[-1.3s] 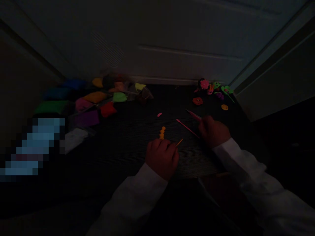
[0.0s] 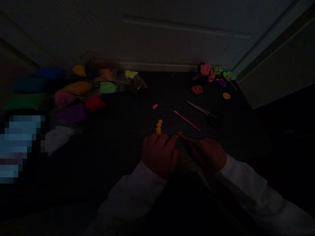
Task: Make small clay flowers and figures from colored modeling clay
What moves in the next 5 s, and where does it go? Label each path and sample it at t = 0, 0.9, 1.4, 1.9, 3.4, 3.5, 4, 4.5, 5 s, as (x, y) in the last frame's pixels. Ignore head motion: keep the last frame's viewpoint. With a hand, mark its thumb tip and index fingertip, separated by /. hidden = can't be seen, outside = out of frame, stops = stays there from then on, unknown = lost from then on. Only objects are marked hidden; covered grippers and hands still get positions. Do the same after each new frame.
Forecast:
pink plastic clay knife: (188, 139) (186, 140) (186, 141) (186, 142) (186, 143) (206, 137) (199, 119) stops
thin orange clay strip: (178, 136) (179, 135) (178, 135) (174, 137) (173, 136) (174, 136) (174, 136) (173, 135) (175, 125)
left hand: (174, 146)/(177, 136) (176, 147)/(179, 135) (177, 147)/(178, 137) (171, 148)/(172, 142) (170, 149)/(171, 142) (167, 146)/(167, 143) (157, 126)/(152, 122) (159, 123)/(158, 119) (171, 132)/(171, 122)
right hand: (191, 148)/(188, 141) (190, 147)/(187, 142) (190, 147)/(187, 142) (191, 149)/(188, 142) (194, 149)/(190, 143) (203, 139)/(200, 132) (197, 131)/(195, 124) (179, 136)/(178, 133) (182, 131)/(180, 126)

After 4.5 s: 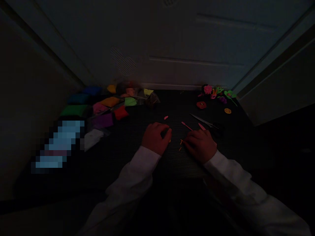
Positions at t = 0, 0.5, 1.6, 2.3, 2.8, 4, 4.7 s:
thin orange clay strip: (181, 142) (183, 133) (186, 132) (166, 118) (167, 120) stops
left hand: (170, 130)/(169, 128) (180, 138)/(180, 130) (181, 141)/(183, 138) (165, 118)/(166, 118) stops
right hand: (186, 143)/(185, 141) (189, 138)/(187, 134) (190, 136)/(189, 133) (172, 122)/(170, 119) (170, 125)/(169, 119) (172, 122)/(170, 122) (173, 124)/(172, 120)

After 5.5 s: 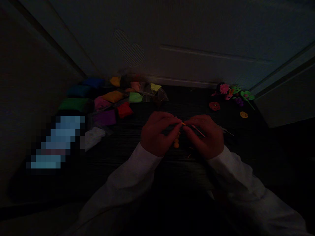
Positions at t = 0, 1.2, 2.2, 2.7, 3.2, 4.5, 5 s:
orange clay ball chain: (177, 141) (177, 141) (184, 130) (185, 128) (184, 128) (163, 123) (166, 124)
thin orange clay strip: (183, 123) (185, 125) (194, 117) (191, 120) (191, 120) (192, 148) (191, 148)
left hand: (179, 126)/(180, 121) (182, 129)/(185, 123) (186, 133)/(186, 129) (187, 132)/(187, 125) (186, 131)/(186, 125) (189, 140)/(188, 139) (179, 134)/(180, 132)
right hand: (186, 130)/(184, 125) (186, 130)/(184, 128) (194, 118)/(194, 118) (192, 123)/(191, 123) (193, 123)/(192, 122) (208, 147)/(205, 142) (196, 150)/(194, 148)

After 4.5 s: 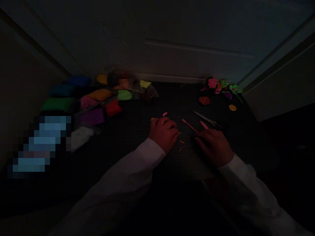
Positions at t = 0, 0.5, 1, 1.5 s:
orange clay ball chain: (153, 119) (156, 120) (159, 122) (159, 122)
thin orange clay strip: (182, 142) (181, 142) (188, 138) (189, 137)
left hand: (179, 134)/(179, 134) (169, 129)/(170, 127) (149, 125)/(149, 120) (156, 125)/(153, 120)
right hand: (198, 140)/(195, 135) (186, 144)/(184, 142) (192, 139)/(191, 135) (214, 134)/(213, 130)

